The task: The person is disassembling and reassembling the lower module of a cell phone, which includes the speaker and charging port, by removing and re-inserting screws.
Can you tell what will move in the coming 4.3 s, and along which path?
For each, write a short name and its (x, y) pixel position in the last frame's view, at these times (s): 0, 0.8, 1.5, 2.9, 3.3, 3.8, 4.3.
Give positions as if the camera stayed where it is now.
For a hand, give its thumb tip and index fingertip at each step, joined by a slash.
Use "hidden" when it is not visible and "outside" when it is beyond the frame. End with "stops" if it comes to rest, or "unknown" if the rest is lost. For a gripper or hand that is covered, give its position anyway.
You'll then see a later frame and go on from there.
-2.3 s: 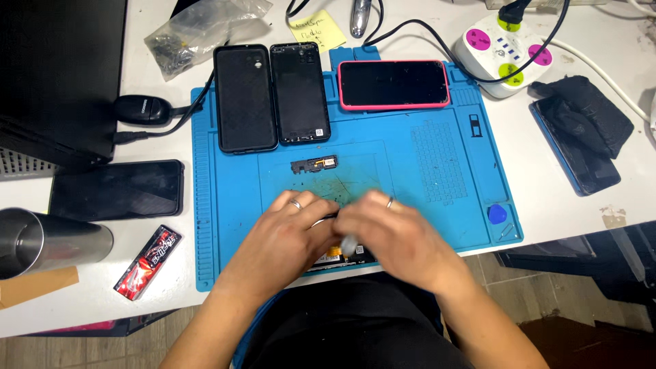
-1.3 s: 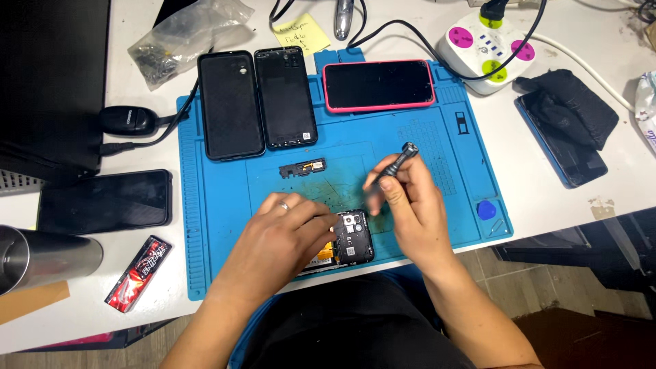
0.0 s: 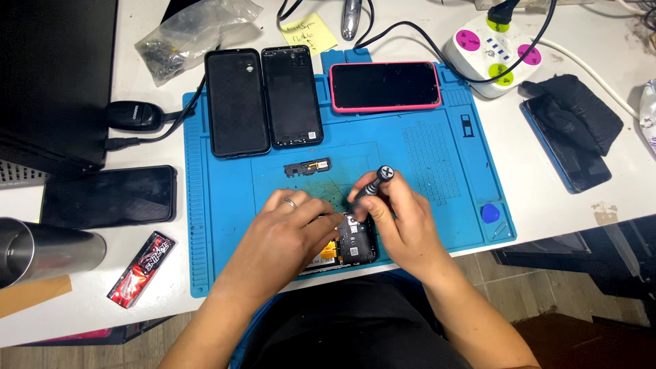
gray precision screwdriver: (372, 189) (377, 195) (401, 186) (421, 184) (408, 183) (399, 185) (389, 190)
left hand: (336, 232)/(337, 226) (340, 218)/(340, 219) (287, 184)/(292, 181) (276, 204)/(295, 188) (361, 266)/(341, 218) stops
right hand: (365, 194)/(360, 187) (372, 203)/(366, 192) (398, 191)/(389, 182) (418, 187)/(411, 177) (400, 190)/(394, 181) (391, 192)/(386, 184) (388, 199)/(371, 182)

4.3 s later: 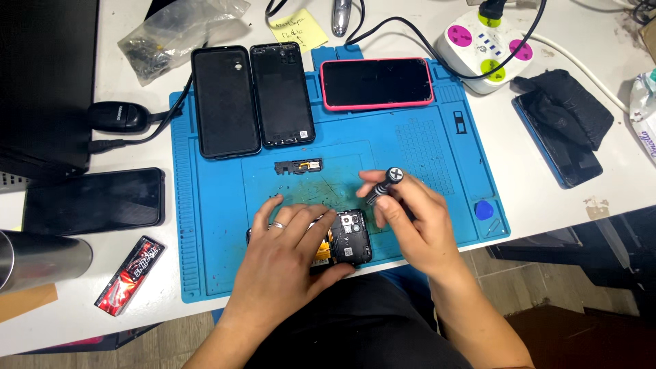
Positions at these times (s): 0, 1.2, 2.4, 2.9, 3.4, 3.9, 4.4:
gray precision screwdriver: (382, 188) (380, 186) (362, 188) (319, 166) (333, 160) (400, 167) (388, 179)
right hand: (382, 197)/(364, 181) (384, 184)/(361, 173) (364, 203)/(369, 176) (345, 187)/(346, 189) (347, 170)/(335, 156) (390, 181)/(391, 164) (376, 195)/(376, 189)

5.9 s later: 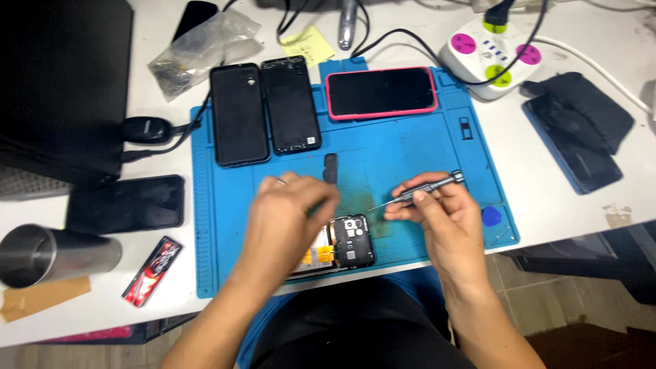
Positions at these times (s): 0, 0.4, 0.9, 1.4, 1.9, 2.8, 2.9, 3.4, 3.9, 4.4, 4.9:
gray precision screwdriver: (418, 191) (406, 184) (420, 185) (419, 188) (417, 191) (420, 192) (421, 192) (423, 215) (434, 223) (449, 226) (449, 228)
opened phone with exposed battery: (319, 246) (319, 246) (319, 246) (318, 242) (310, 244) (314, 244) (316, 245) (318, 248) (321, 251) (323, 258) (325, 263)
left hand: (333, 206)/(338, 202) (315, 204)/(324, 198) (303, 227)/(304, 223) (315, 253)/(312, 233) (291, 243)/(288, 231) (315, 271)/(298, 224) (313, 270)/(301, 229) (316, 274)/(305, 243) (317, 273)/(308, 250) (318, 273)/(313, 266) (308, 275)/(317, 278)
right hand: (416, 191)/(408, 184) (401, 186)/(394, 179) (409, 188)/(406, 177) (412, 193)/(409, 185) (407, 197)/(406, 187) (409, 197)/(407, 189) (410, 197)/(408, 189) (413, 222)/(408, 213) (422, 228)/(418, 218) (443, 234)/(438, 222) (444, 234)/(439, 224)

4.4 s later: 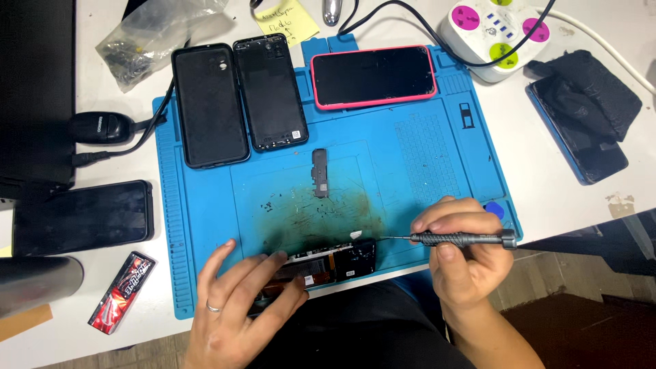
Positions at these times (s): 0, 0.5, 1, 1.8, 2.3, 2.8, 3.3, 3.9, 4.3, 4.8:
gray precision screwdriver: (453, 239) (454, 241) (414, 210) (402, 211) (388, 221) (379, 213) (377, 219) (383, 210) (392, 208) (387, 213)
opened phone with exposed battery: (312, 272) (313, 276) (302, 257) (306, 250) stops
left hand: (306, 289)/(300, 283) (295, 291)/(305, 295) (301, 289)/(278, 269) (303, 283)/(281, 264) (303, 285)/(282, 259) (301, 284)/(291, 253) (303, 281)/(306, 249) (303, 281)/(310, 253) stops
right hand: (445, 246)/(439, 229) (447, 246)/(440, 231) (399, 219)/(404, 200) (394, 216)/(387, 207) (378, 232)/(370, 208) (380, 221)/(364, 214) (380, 223)/(362, 221) (381, 220)/(365, 208) (380, 218)/(397, 216) (385, 222)/(374, 190)

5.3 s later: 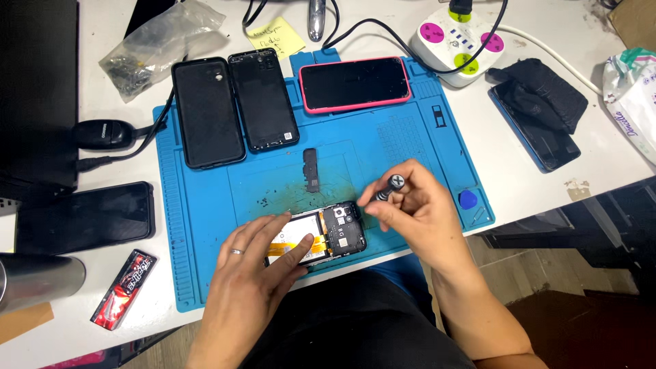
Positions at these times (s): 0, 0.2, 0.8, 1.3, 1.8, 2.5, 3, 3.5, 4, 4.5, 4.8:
gray precision screwdriver: (383, 193) (374, 196) (394, 193) (388, 198) (390, 189) (390, 190) (390, 179) (391, 179) (366, 177) (382, 167) (385, 170)
left hand: (303, 267)/(310, 235) (303, 266)/(310, 236) (301, 266)/(310, 236) (303, 265)/(311, 235) (303, 266)/(310, 236) (303, 265)/(309, 236) (304, 265)/(310, 235) (304, 266)/(311, 236) (324, 236)/(317, 219) (246, 194)/(253, 190) (252, 191)/(256, 187)
right hand: (368, 205)/(383, 192) (381, 199)/(359, 188) (383, 199)/(386, 190) (379, 206)/(373, 194) (373, 200)/(384, 188) (385, 194)/(376, 182) (387, 181)/(381, 175) (388, 177)/(388, 176) (364, 178)/(359, 172) (382, 164)/(378, 153) (388, 165)/(383, 155)

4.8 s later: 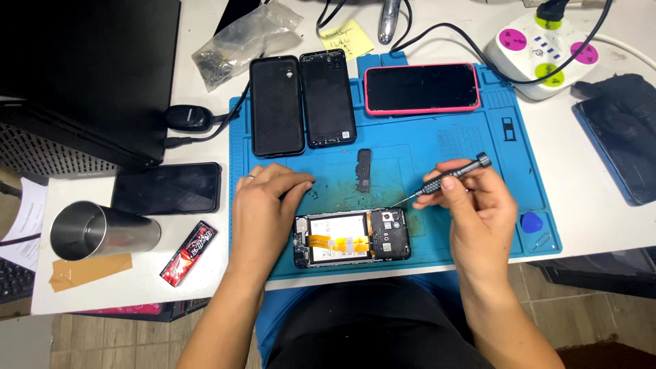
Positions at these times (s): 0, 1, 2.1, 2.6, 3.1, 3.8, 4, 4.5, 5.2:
gray precision screwdriver: (443, 180) (447, 220) (430, 221) (430, 233) (432, 228) (447, 219) (450, 219) stops
left hand: (308, 184)/(312, 181) (365, 261)/(361, 224) stops
right hand: (447, 176)/(443, 165) (438, 224)/(435, 216) (428, 227)/(421, 222) (419, 244)/(410, 233) (419, 237)/(406, 218) (444, 221)/(438, 215) (447, 220)/(440, 214) (448, 218)/(442, 210) (453, 215)/(445, 205)

